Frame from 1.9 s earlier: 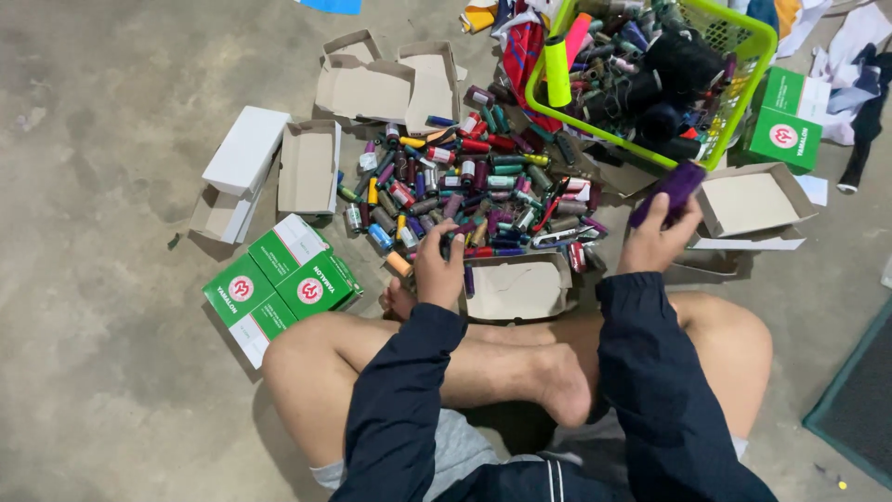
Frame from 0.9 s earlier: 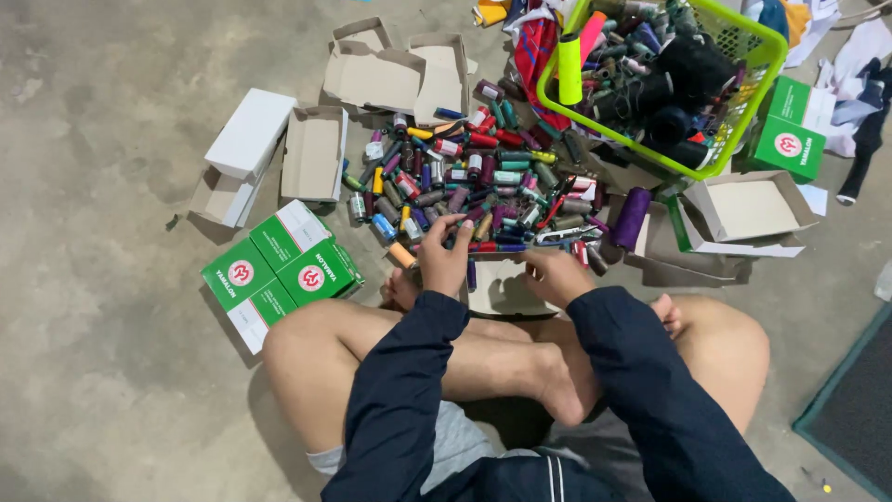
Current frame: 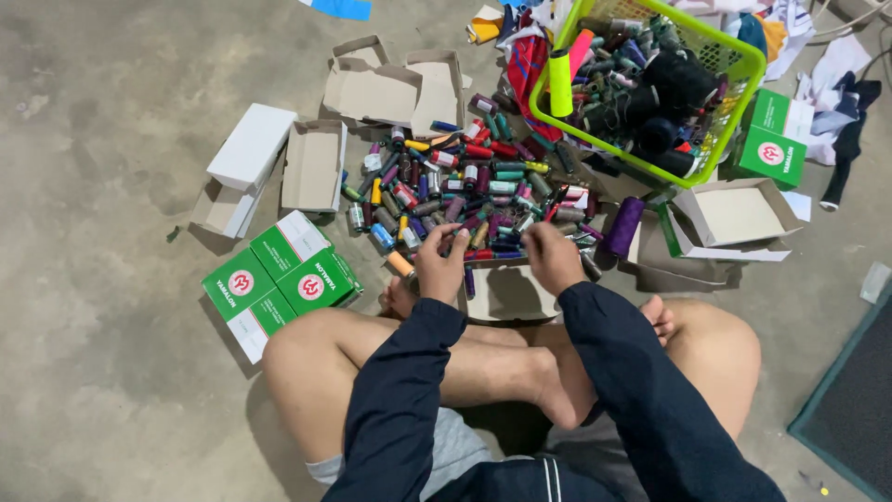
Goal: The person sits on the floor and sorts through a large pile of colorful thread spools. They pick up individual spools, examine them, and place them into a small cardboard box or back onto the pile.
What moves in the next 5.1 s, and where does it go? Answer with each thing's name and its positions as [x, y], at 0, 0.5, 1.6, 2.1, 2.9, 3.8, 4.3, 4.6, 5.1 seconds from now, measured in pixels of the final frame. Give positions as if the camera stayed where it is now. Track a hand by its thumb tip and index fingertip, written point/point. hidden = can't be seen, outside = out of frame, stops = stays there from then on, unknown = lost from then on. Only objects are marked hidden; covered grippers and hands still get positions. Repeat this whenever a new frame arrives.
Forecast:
thin dark thread spool: [449, 240] [464, 235] [556, 237] [558, 253] [546, 254] [560, 231] hidden hidden hidden
left hand: [465, 233]/[462, 229] [471, 242]/[468, 229] [425, 222]/[430, 221] [444, 229]/[444, 225] [451, 232]/[453, 229] [441, 226]/[443, 223] [478, 241]/[483, 243] [476, 243]/[481, 233] [368, 196]/[369, 195]
right hand: [523, 241]/[525, 235] [566, 218]/[565, 212] [550, 232]/[552, 237] [555, 266]/[564, 259] [556, 256]/[550, 248] [567, 231]/[566, 222] [535, 238]/[534, 230] [535, 240]/[534, 231] [524, 232]/[521, 224]

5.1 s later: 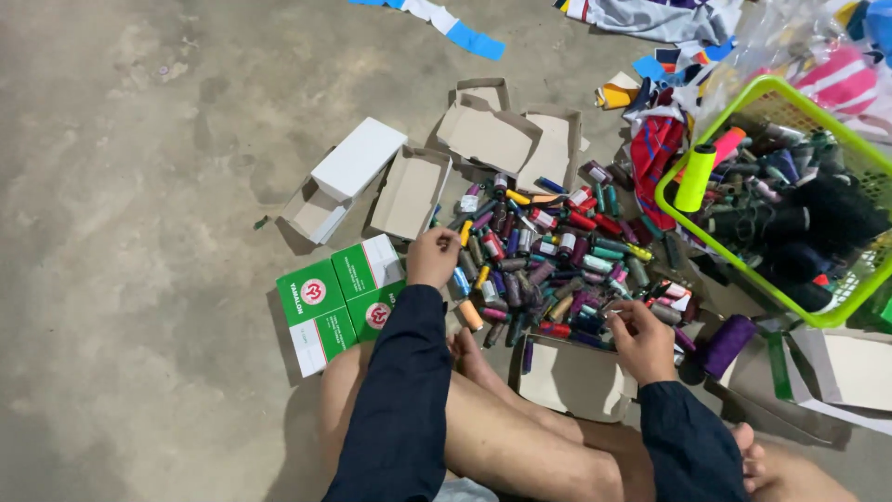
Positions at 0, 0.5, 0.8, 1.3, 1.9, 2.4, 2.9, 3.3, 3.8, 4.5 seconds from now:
left hand: [459, 240]/[459, 239] [494, 270]/[498, 255] [490, 296]/[492, 278] [529, 315]/[525, 280] [553, 315]/[548, 304] [525, 290]/[525, 291] [524, 269]/[524, 267] [533, 299]/[539, 284] [549, 296]/[557, 262] [531, 263]/[526, 248]
right hand: [610, 320]/[610, 310] [595, 324]/[595, 312] [594, 325]/[595, 316] [595, 323]/[593, 313] [594, 322]/[592, 314] [595, 318]/[594, 312] [613, 273]/[614, 259] [583, 306]/[587, 285] [580, 304]/[581, 285] [572, 300]/[580, 287]

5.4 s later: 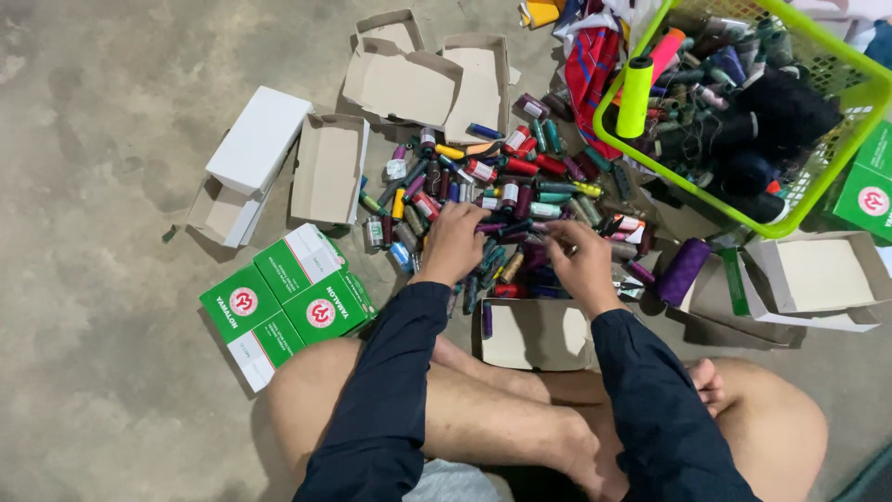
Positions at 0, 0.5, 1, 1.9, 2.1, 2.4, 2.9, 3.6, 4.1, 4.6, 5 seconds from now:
slim magenta-purple thread spool: hidden hidden hidden hidden hidden hidden hidden hidden [599, 254] [593, 288] [574, 310]
left hand: [480, 235]/[489, 217] [498, 247]/[519, 216] [496, 237]/[499, 217] [490, 232]/[497, 212] [489, 230]/[496, 210] [486, 227]/[493, 207] [486, 227]/[493, 207] [486, 231]/[493, 212] [491, 228]/[498, 207] [515, 284]/[525, 263] [488, 295]/[491, 284]
right hand: [547, 239]/[546, 229] [530, 243]/[523, 227] [531, 247]/[518, 215] [520, 204]/[519, 187] [521, 213]/[514, 201] [519, 183]/[517, 167] [524, 198]/[528, 175] [536, 206]/[533, 192] [599, 267]/[611, 231] [597, 286]/[607, 268] [581, 318]/[582, 295]

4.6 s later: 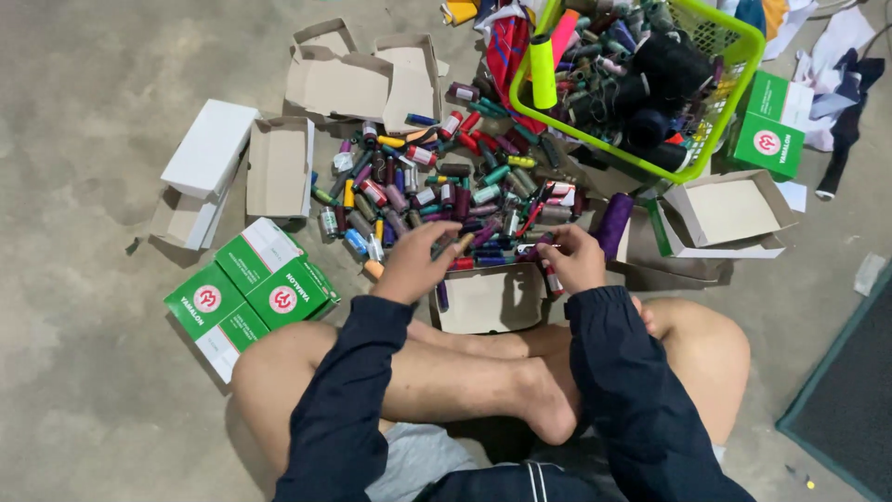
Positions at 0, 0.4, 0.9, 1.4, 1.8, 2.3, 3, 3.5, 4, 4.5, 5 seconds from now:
slim magenta-purple thread spool: [537, 252] [515, 269] [537, 252] [544, 265] [541, 262] [537, 258] [534, 257] [491, 270] [487, 267] stops
left hand: [456, 248]/[463, 228] [439, 267]/[442, 258] [440, 268]/[443, 261] [437, 266]/[440, 262] [439, 269]/[442, 264] [436, 268]/[440, 263] [440, 267]/[442, 260] [473, 275]/[476, 262] [469, 274]/[472, 263] [467, 273]/[470, 262] [464, 273]/[467, 258]
right hand: [539, 249]/[547, 232] [522, 275]/[521, 254] [546, 246]/[557, 239] [538, 280]/[542, 273] [536, 280]/[534, 273] [547, 267]/[538, 253] [535, 255]/[541, 246] [506, 276]/[505, 259] stops

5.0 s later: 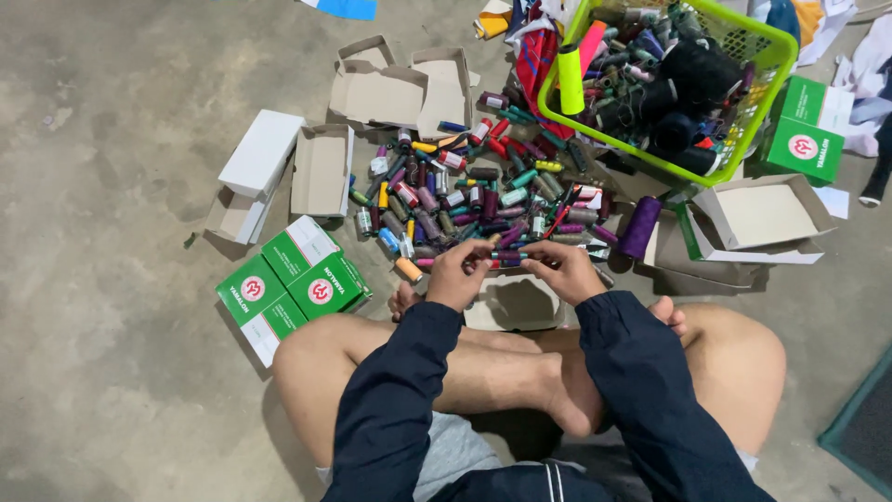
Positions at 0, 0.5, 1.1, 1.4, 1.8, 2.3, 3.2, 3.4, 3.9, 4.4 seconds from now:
small dark purple thread spool: [475, 296] [475, 296] [475, 296] [475, 296] [475, 296] [475, 296] [475, 296] [475, 296] [475, 296] [493, 294]
slim magenta-purple thread spool: [507, 255] [546, 249] [552, 250] [561, 250] hidden hidden hidden hidden hidden [507, 287]
left hand: [488, 264]/[492, 249] [452, 239]/[456, 239] [455, 238]/[457, 241] [452, 241]/[455, 243] [469, 279]/[465, 277] [467, 286]/[466, 279] [468, 287]/[459, 276] [469, 283]/[461, 273] [477, 281]/[466, 278] [476, 281]/[468, 276]
right hand: [526, 264]/[522, 249] [547, 245]/[545, 233] [554, 250]/[555, 238] [560, 255]/[566, 238] [561, 274]/[567, 266] [561, 274]/[557, 264] [585, 275]/[597, 267] [579, 272]/[586, 263] [550, 262]/[553, 258] [520, 289]/[514, 280]

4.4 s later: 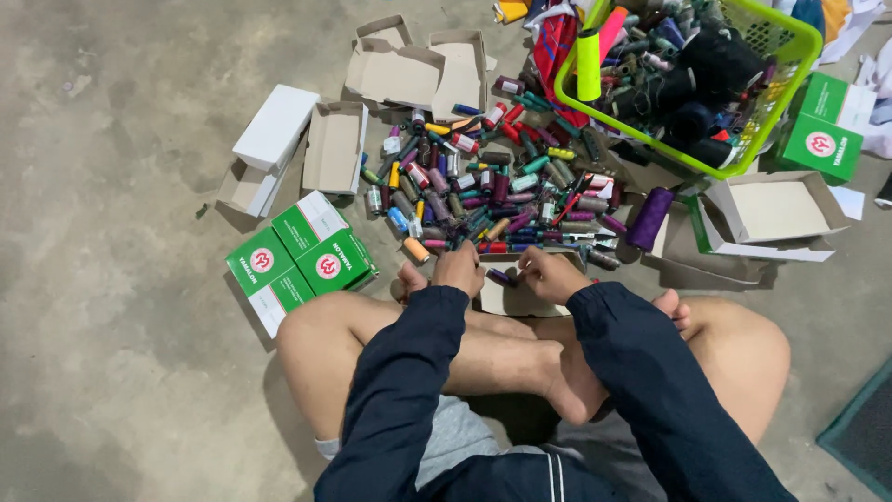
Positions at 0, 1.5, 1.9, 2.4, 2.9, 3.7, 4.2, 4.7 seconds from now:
open rectangular cardboard tray: [334, 148] [334, 148] [334, 148] [334, 148] [334, 148] [345, 139] [350, 135] [334, 144]
left hand: [482, 267]/[474, 262] [487, 290]/[486, 262] [481, 285]/[490, 256] [482, 280]/[483, 279] [473, 215]/[473, 240] [379, 193]/[378, 185] [388, 195]/[380, 185] [436, 180]/[430, 156]
right hand: [526, 278]/[520, 268] [572, 265]/[579, 248] [571, 262]/[574, 248] [565, 254]/[572, 244] [565, 227]/[570, 251] [459, 204]/[445, 193] [462, 201]/[451, 192] [462, 194]/[457, 180]

